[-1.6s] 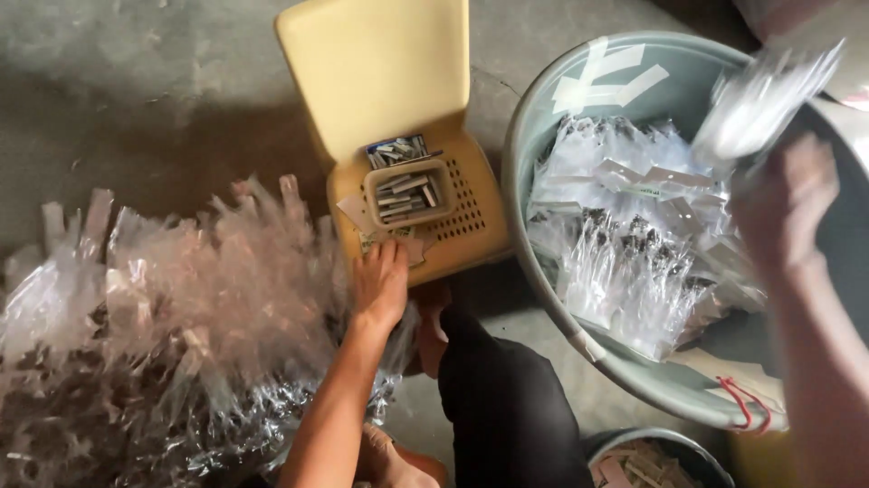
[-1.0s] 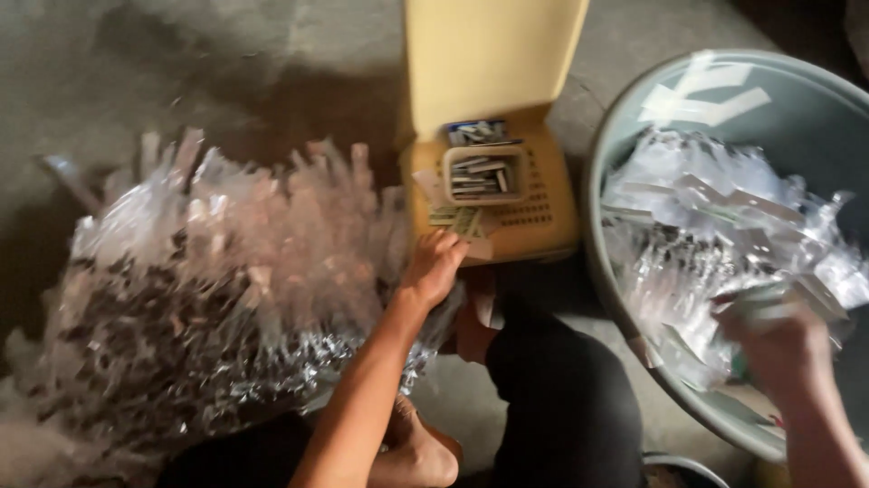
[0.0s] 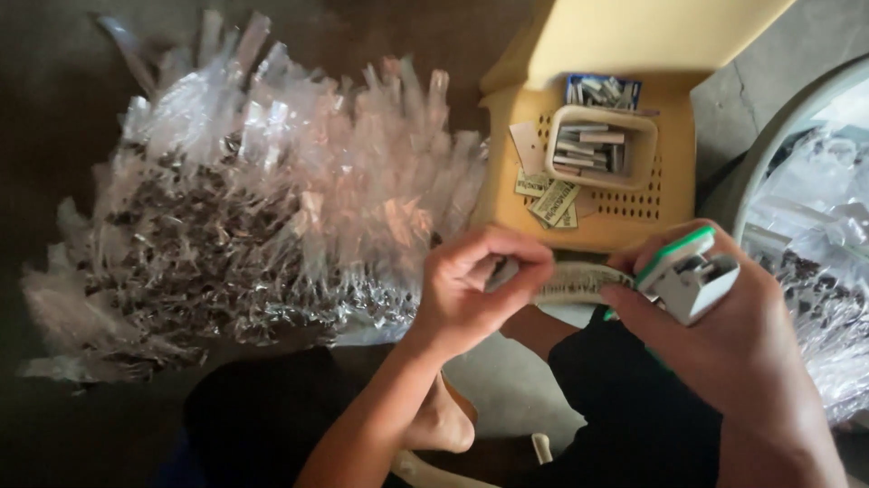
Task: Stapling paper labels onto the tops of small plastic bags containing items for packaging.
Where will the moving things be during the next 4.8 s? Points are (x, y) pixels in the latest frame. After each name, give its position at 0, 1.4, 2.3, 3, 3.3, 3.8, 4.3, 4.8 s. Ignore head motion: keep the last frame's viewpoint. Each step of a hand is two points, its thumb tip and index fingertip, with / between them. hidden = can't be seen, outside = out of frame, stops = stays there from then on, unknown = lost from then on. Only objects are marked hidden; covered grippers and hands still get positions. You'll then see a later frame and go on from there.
green and white stapler: (683, 275) (703, 395) (674, 302) (695, 255) (746, 294) (695, 252) (623, 326) (755, 437)
printed paper label: (577, 283) (465, 340) (525, 370) (559, 237) (623, 253) (583, 249) (507, 281) (505, 313)
clear plastic bags with items: hidden (522, 340) (516, 397) (540, 264) (568, 223) (568, 278) (479, 334) outside
small clear plastic bag: hidden hidden hidden hidden (469, 294) (463, 214) (467, 209) (462, 472)
left hand: (538, 274)/(541, 257) outside (510, 375)/(507, 374) (482, 265)/(477, 245) (450, 308)/(446, 305) (445, 247)/(435, 251) (450, 280)/(405, 273) outside
right hand: (621, 313)/(645, 276) (571, 385)/(643, 377) (711, 273)/(636, 247) (609, 268)/(644, 233) (666, 278)/(742, 245) (632, 263)/(669, 239) (538, 298)/(578, 299) (579, 411)/(638, 394)

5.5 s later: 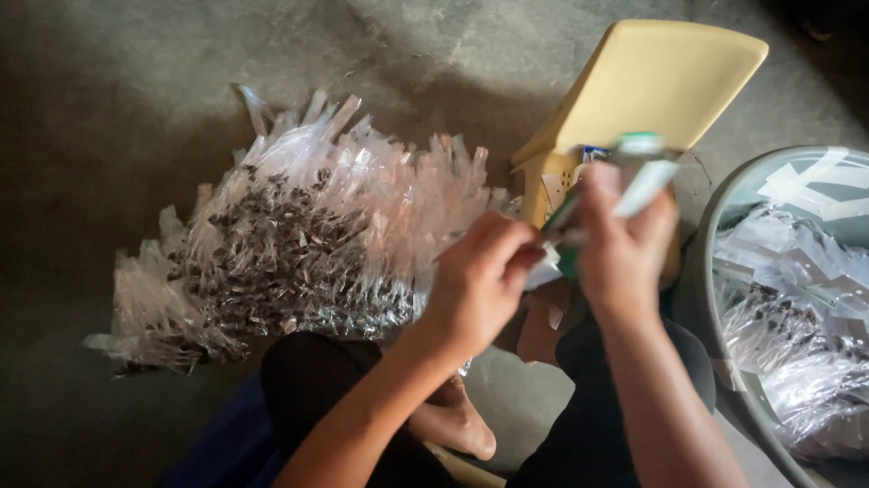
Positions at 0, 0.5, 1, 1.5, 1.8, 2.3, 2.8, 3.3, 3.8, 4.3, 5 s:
green and white stapler: (618, 192) (622, 208) (647, 249) (647, 251) (652, 250) (649, 258) (602, 246) (582, 210) (655, 232) (684, 195) (569, 176)
printed paper label: (546, 248) (514, 218) (594, 221) (579, 227) (588, 225) (586, 236) (533, 248) (490, 189) (498, 201) (508, 215) (509, 231)
clear plastic bags with items: (540, 271) (500, 252) (562, 239) (550, 249) (559, 238) (555, 253) (526, 263) (499, 217) (529, 287) (500, 259) (516, 277)
small clear plastic bag: hidden hidden hidden hidden hidden hidden (432, 259) (475, 254) (545, 264) hidden hidden
left hand: (529, 248)/(533, 236) (492, 234)/(490, 220) (424, 300)/(403, 287) (444, 269)/(434, 254) (441, 261)/(435, 272) (432, 292)/(408, 283) (426, 266)/(418, 260) (509, 279)/(490, 253) (552, 251)/(579, 233) (508, 228)/(510, 204) (522, 246)/(505, 236)
right hand: (606, 178)/(609, 174) (586, 220)/(595, 192) (613, 249)/(639, 227) (609, 256)/(632, 234) (612, 256)/(640, 232) (611, 261)/(640, 238) (565, 265)/(577, 239) (534, 221)/(555, 204) (585, 249)/(617, 216) (638, 170)/(649, 165) (551, 136)/(559, 183)

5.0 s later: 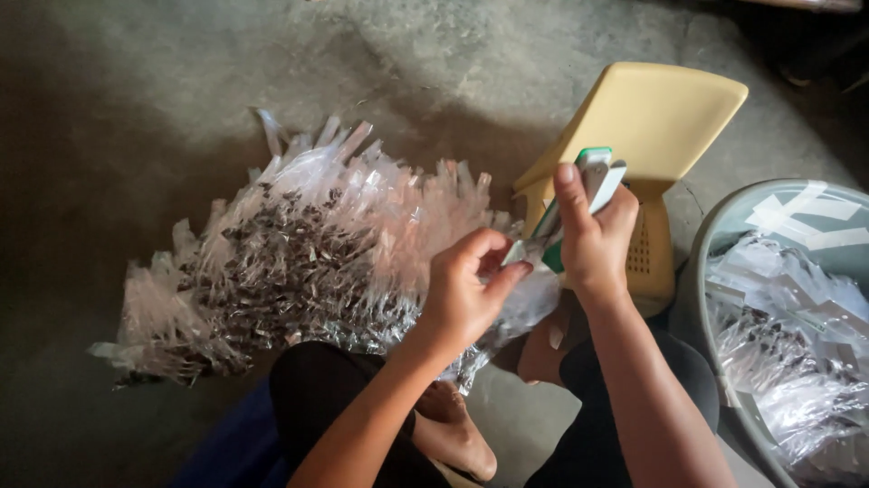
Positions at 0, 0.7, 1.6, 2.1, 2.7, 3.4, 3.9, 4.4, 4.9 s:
green and white stapler: (577, 203) (670, 258) (542, 268) (546, 262) (570, 254) (560, 259) (564, 279) (614, 269) outside
printed paper label: (520, 252) (487, 226) (497, 249) hidden hidden hidden (504, 277) (559, 284) hidden
clear plastic bags with items: (527, 296) (483, 271) (499, 276) (497, 267) (507, 261) (492, 260) (491, 225) (553, 327) outside
left hand: (533, 267)/(517, 257) (471, 242)/(464, 239) (482, 269)/(475, 266) (472, 273)/(471, 273) (491, 285)/(486, 274) (479, 274)/(478, 266) (521, 310)/(485, 205) (541, 352)/(539, 304) (504, 355)/(513, 341)
right hand: (561, 166)/(567, 209) (628, 236)/(641, 227) (535, 273)/(542, 252) (527, 273)/(547, 253) (539, 266)/(556, 248) (531, 266)/(549, 251) (529, 284)/(543, 272) (582, 299)/(596, 268) outside

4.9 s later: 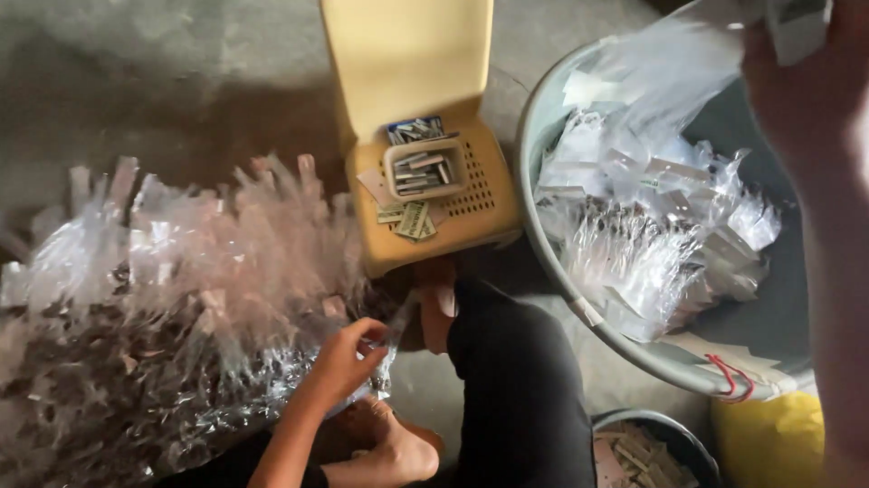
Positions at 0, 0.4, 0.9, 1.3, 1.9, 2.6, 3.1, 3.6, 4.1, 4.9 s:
green and white stapler: (797, 24) (597, 273) (628, 232) (480, 209) (529, 261) (432, 231) (386, 272) (403, 260) (342, 234) (407, 257)
printed paper label: (414, 220) (414, 220) (402, 222) (383, 237) (493, 235) (376, 256) (256, 313) (215, 390) (284, 368) (351, 278)
clear plastic bags with items: hidden hidden hidden hidden hidden (317, 226) (290, 306) (277, 434) (307, 377) (342, 314)
left hand: (378, 355)/(385, 334) (378, 290)/(377, 271) (411, 237)/(389, 227) (374, 266)/(363, 230) (393, 331)/(389, 328) (307, 241)/(306, 231) (232, 375)/(153, 327) (271, 369)/(231, 373) (322, 341)/(290, 346) (275, 342)/(275, 334)
right hand: (756, 41)/outside (602, 281)/(606, 270) (590, 251)/(595, 236) (458, 242)/(460, 207) (517, 237)/(506, 242) (411, 259)/(417, 227) (342, 308)/(343, 274) (375, 282)/(365, 231) (313, 197)/(333, 220) (382, 274)/(379, 240)

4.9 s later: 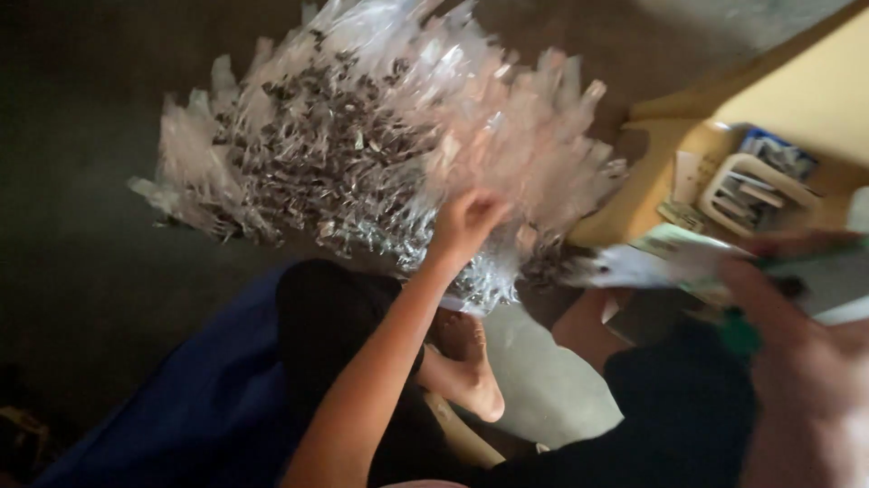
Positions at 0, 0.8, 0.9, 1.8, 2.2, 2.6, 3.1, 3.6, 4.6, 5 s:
green and white stapler: (801, 287) (854, 284) (762, 267) outside outside outside outside (854, 227) (868, 302) (782, 229)
printed paper label: (686, 245) (703, 247) (663, 247) (710, 268) (752, 286) (798, 341) (755, 271) (693, 281) (756, 230) (663, 193)
clear plastic bags with items: (638, 267) (661, 260) (663, 265) (670, 339) (730, 315) (703, 390) (692, 320) (657, 331) (685, 235) (647, 223)
small clear plastic bag: hidden (522, 219) (575, 183) (731, 290) (762, 268) hidden hidden hidden hidden hidden
small clear plastic bag: hidden hidden hidden hidden hidden hidden hidden hidden (453, 158) (514, 102)
left hand: (502, 221)/(502, 212) (510, 248)/(498, 246) (564, 222)/(549, 213) (825, 374)/outside (825, 443)/outside (717, 390)/(821, 404) (693, 293)/(690, 255) (685, 276)/(680, 265) (467, 188)/(462, 187) (511, 115)/(500, 109)
right hand: (736, 274)/(782, 244) (751, 277)/(795, 262) (698, 265)/(748, 249) (769, 349)/(830, 316) (825, 352)/outside (813, 363)/outside outside outside/(817, 220) (798, 293)/(859, 264) (705, 232)/(740, 206)

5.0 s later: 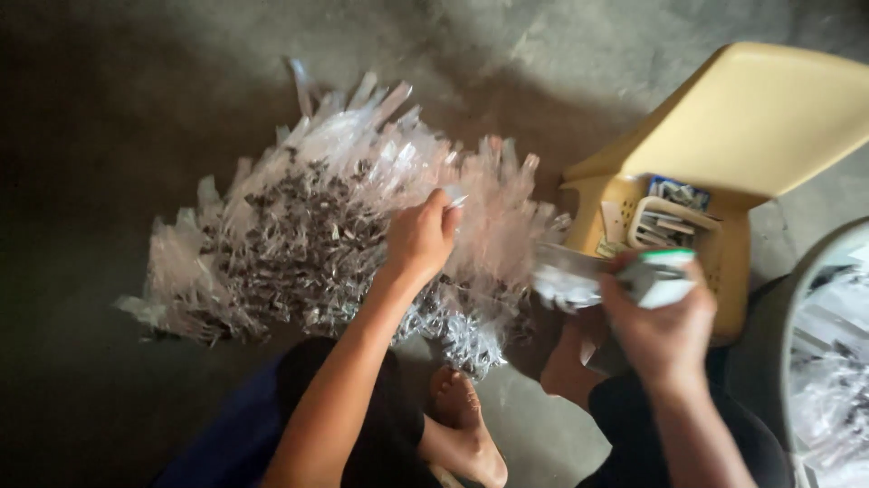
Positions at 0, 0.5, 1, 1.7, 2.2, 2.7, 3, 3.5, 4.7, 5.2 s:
green and white stapler: (657, 277) (741, 282) (782, 308) (723, 263) (666, 241) (679, 246) (695, 259) (719, 260) (624, 311) (666, 308)
printed paper label: (570, 260) (598, 231) (620, 278) (599, 297) (568, 298) (586, 302) (576, 287) (580, 286) (578, 272) (595, 298)
clear plastic bags with items: (565, 285) (594, 279) (600, 330) (585, 338) (579, 353) (593, 355) (577, 342) (576, 334) (577, 295) (566, 257)
small clear plastic bag: (452, 203) (588, 373) (603, 311) hidden hidden hidden hidden hidden hidden hidden
left hand: (452, 213)/(442, 210) (646, 409)/(586, 350) (626, 374)/(675, 328) (599, 303)/(592, 287) (587, 311)/(572, 300) (602, 314)/(587, 304) (587, 298)/(570, 286) (586, 301)/(568, 293) (591, 331)/(552, 249) (554, 237)/(570, 200)
right hand: (608, 286)/(624, 263) (646, 273)/(689, 257) (668, 313)/(720, 289) (708, 215)/(695, 246) (654, 191)/(645, 243) (667, 199)/(662, 240) (710, 208)/(682, 236) (745, 219)/(697, 236) (600, 310)/(628, 292) (603, 320)/(635, 310)

